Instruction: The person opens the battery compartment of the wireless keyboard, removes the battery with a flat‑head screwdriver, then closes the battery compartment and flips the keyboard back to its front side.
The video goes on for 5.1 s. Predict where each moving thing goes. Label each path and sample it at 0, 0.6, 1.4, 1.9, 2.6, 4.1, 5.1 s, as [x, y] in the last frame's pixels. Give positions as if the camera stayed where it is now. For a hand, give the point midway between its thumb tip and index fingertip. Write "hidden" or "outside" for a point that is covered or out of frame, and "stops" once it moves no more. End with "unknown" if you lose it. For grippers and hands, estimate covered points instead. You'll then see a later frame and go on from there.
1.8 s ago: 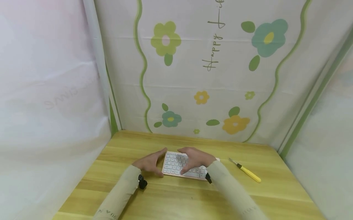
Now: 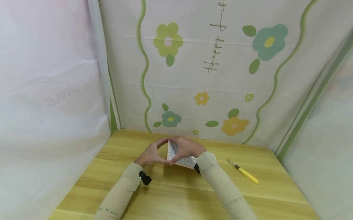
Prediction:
pink and white wireless keyboard: [186, 159] [185, 156] [206, 151] [209, 145] [204, 143] [189, 160] [188, 168]
small pink battery cover: hidden hidden hidden hidden hidden [210, 150] [207, 160]
left hand: [170, 151] [171, 147] [176, 150] [185, 157] [195, 162] [163, 159] [163, 166]
right hand: [168, 152] [169, 150] [197, 129] [219, 123] [215, 120] [217, 163] [214, 174]

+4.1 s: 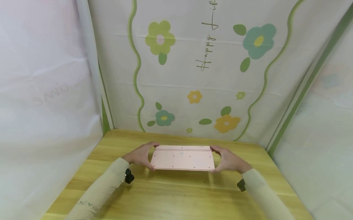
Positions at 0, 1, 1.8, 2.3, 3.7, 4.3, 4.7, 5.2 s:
pink and white wireless keyboard: [183, 158] [182, 167] stops
small pink battery cover: [204, 148] [201, 158] [200, 159] [201, 159] [201, 159] [201, 158] [201, 158] [201, 154]
right hand: [211, 160] [208, 171] [206, 167] [202, 159] [200, 162] [200, 161] [201, 159] [203, 155]

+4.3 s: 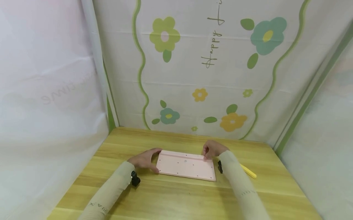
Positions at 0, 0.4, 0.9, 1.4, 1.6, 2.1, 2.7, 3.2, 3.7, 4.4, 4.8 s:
yellow-handled screwdriver: [244, 168] [244, 168] [244, 168] [244, 168] [244, 168] [244, 168] [244, 168] [244, 168] [240, 167] [236, 167] [236, 164]
right hand: [205, 159] [206, 158] [208, 154] [212, 152] [212, 153] [212, 151] [232, 154] [243, 164] [245, 171] [243, 171] [244, 165]

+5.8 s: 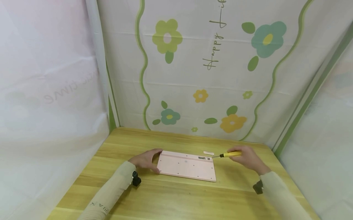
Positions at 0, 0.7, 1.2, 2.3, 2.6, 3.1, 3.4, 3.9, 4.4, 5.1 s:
yellow-handled screwdriver: [227, 155] [218, 153] [214, 150] [219, 152] [222, 155] [222, 157] [223, 157] [229, 154] [239, 160] [239, 165]
right hand: [230, 157] [221, 156] [217, 151] [218, 155] [222, 157] [223, 158] [223, 158] [230, 156] [239, 162] [240, 168]

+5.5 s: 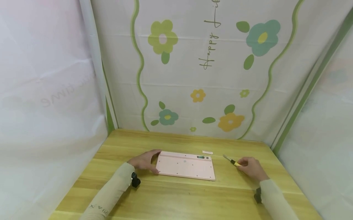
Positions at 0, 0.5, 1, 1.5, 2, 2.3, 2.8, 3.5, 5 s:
small green battery: [201, 157] [201, 157] [201, 157] [201, 157] [201, 157] [201, 157] [201, 151] [193, 149] [193, 150]
right hand: [239, 168] [235, 164] [212, 158] [204, 158] [204, 159] [204, 159] [203, 153] [196, 151] [209, 150]

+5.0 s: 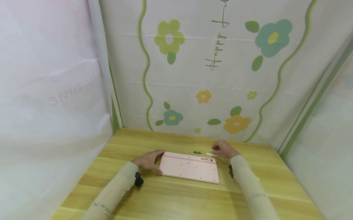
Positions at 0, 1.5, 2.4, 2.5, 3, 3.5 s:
right hand: [214, 152] [215, 156] [211, 160] [211, 160] [210, 162] [211, 163]

